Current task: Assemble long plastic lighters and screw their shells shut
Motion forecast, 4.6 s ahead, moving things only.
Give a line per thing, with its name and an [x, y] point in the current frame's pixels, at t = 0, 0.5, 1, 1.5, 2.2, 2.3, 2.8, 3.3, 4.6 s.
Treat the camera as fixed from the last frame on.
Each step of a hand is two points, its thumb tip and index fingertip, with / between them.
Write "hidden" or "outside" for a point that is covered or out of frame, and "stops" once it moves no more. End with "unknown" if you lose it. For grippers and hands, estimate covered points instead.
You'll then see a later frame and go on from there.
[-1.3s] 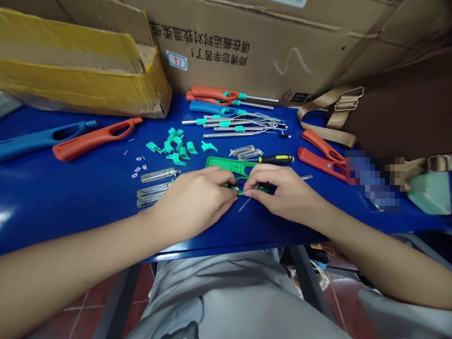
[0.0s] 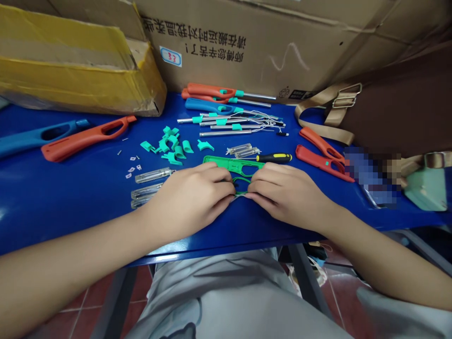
left hand: [233, 196]/[232, 196] [231, 196]/[232, 197] [232, 195]/[233, 198] [232, 196]/[232, 199] [233, 195]/[233, 197] [232, 195]/[234, 197] [231, 195]/[233, 199] [231, 196]/[233, 199] [235, 200]/[235, 184]
right hand: [247, 196]/[250, 194] [249, 192]/[251, 195] [250, 189]/[249, 193] [247, 191]/[249, 196] [249, 191]/[246, 196] [248, 191]/[247, 196] [248, 188]/[245, 197] [248, 191]/[245, 196] [239, 150]/[227, 143]

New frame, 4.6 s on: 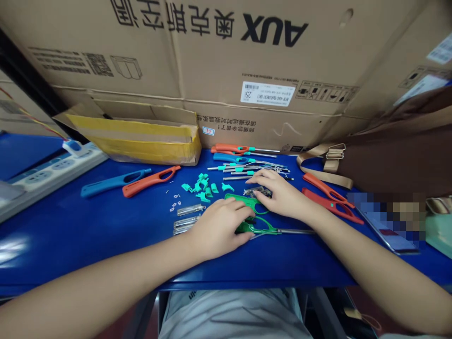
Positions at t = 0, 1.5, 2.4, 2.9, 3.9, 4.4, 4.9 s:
green lighter shell half with metal nozzle and wiring: [253, 227] [250, 223] [250, 223] [246, 221] [246, 225] stops
teal plastic trigger: [227, 187] [261, 196] [255, 206] [259, 217] [254, 220] stops
left hand: [254, 234]/[253, 220] [254, 209]/[256, 186] [254, 206]/[249, 216] [249, 224]/[249, 216] [244, 222]/[247, 221] stops
right hand: [255, 192]/[246, 186] [262, 199]/[268, 200] [265, 212]/[267, 221] [273, 220]/[271, 227] [268, 222]/[270, 232] [269, 222]/[268, 232] [267, 226]/[273, 236]

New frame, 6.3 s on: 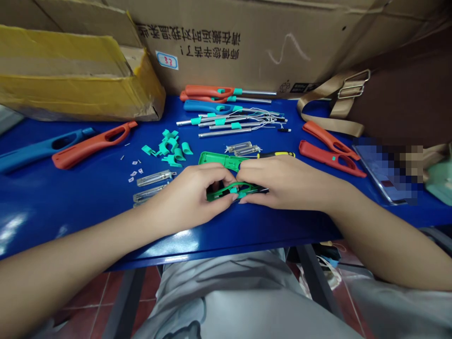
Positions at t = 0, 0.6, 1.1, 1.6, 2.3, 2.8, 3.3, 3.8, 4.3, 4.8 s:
green lighter shell half with metal nozzle and wiring: [227, 191] [225, 188] [222, 184] [221, 185] [222, 183] [222, 180] stops
teal plastic trigger: [234, 190] [233, 186] [233, 181] [234, 184] [235, 181] [238, 177] stops
left hand: [234, 195]/[235, 192] [223, 193]/[235, 179] [225, 188]/[236, 170] [222, 190]/[229, 176] [223, 187]/[225, 176] [229, 184]/[235, 171] [227, 183]/[230, 177] [227, 184]/[231, 178] [227, 182]/[231, 180] [228, 181]/[232, 176]
right hand: [243, 197]/[246, 190] [242, 189]/[238, 174] [236, 183]/[238, 186] [235, 185]/[239, 190] [240, 186]/[243, 187] [239, 185]/[245, 190] [241, 182]/[243, 190] [238, 181]/[241, 185] [237, 180]/[242, 183] [232, 179]/[239, 184]

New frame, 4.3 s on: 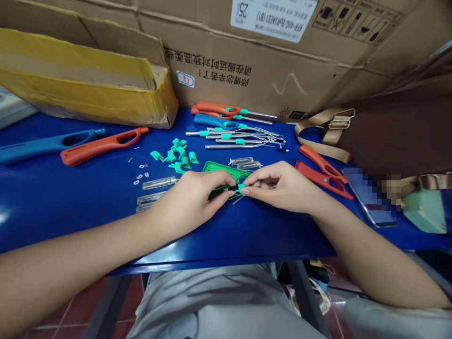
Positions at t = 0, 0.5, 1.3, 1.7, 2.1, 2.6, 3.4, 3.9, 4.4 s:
left hand: [231, 193]/[235, 191] [233, 192]/[236, 188] [231, 193]/[238, 190] [231, 192]/[238, 189] [231, 193]/[234, 187] [233, 192]/[236, 191] [238, 195]/[236, 182] [235, 199]/[240, 185] [235, 197]/[233, 194]
right hand: [241, 192]/[244, 195] [236, 191]/[241, 196] [241, 189]/[241, 198] [238, 191]/[241, 199] [239, 191]/[240, 198] [242, 193]/[243, 197] [241, 188]/[246, 194] [248, 201]/[246, 194] [248, 201]/[236, 189]

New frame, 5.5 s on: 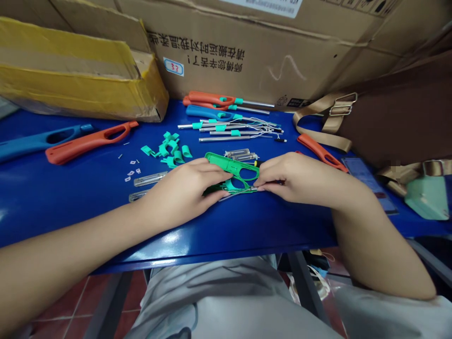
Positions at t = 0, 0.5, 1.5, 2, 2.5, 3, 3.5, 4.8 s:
green lighter shell half with metal nozzle and wiring: [229, 188] [229, 188] [224, 188] [218, 188] [215, 190] [215, 190] [215, 190] [220, 192]
left hand: [229, 193]/[235, 179] [228, 193]/[233, 181] [226, 190]/[234, 181] [221, 189]/[226, 182] [216, 195]/[224, 183] [219, 194]/[226, 184] [220, 195]/[225, 187] [224, 200]/[227, 188]
right hand: [265, 185]/[259, 196] [261, 185]/[259, 195] [246, 191]/[255, 190] [237, 192]/[234, 189] [233, 197]/[232, 202] [233, 198]/[229, 199] [235, 195]/[230, 195] [234, 195]/[228, 193]

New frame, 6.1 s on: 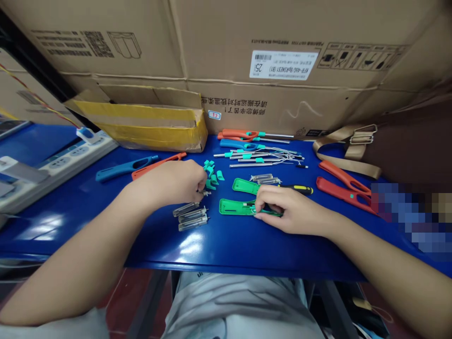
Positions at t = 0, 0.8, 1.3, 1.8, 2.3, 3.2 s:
green lighter shell half with metal nozzle and wiring: [246, 208] [256, 208] stops
clear lighter fuel tank: [198, 196] [241, 196] [239, 198] [239, 197] [239, 198] [243, 194]
left hand: [196, 195]/[195, 198] [253, 201]/[251, 207] [254, 201]/[251, 207] [253, 202]/[250, 208] [253, 203]/[250, 208] [257, 200]/[256, 203]
right hand: [259, 215]/[260, 215] [259, 204]/[262, 204] [258, 206]/[258, 207] [263, 206]/[262, 209] [263, 208]/[262, 210] [262, 202]/[262, 201]

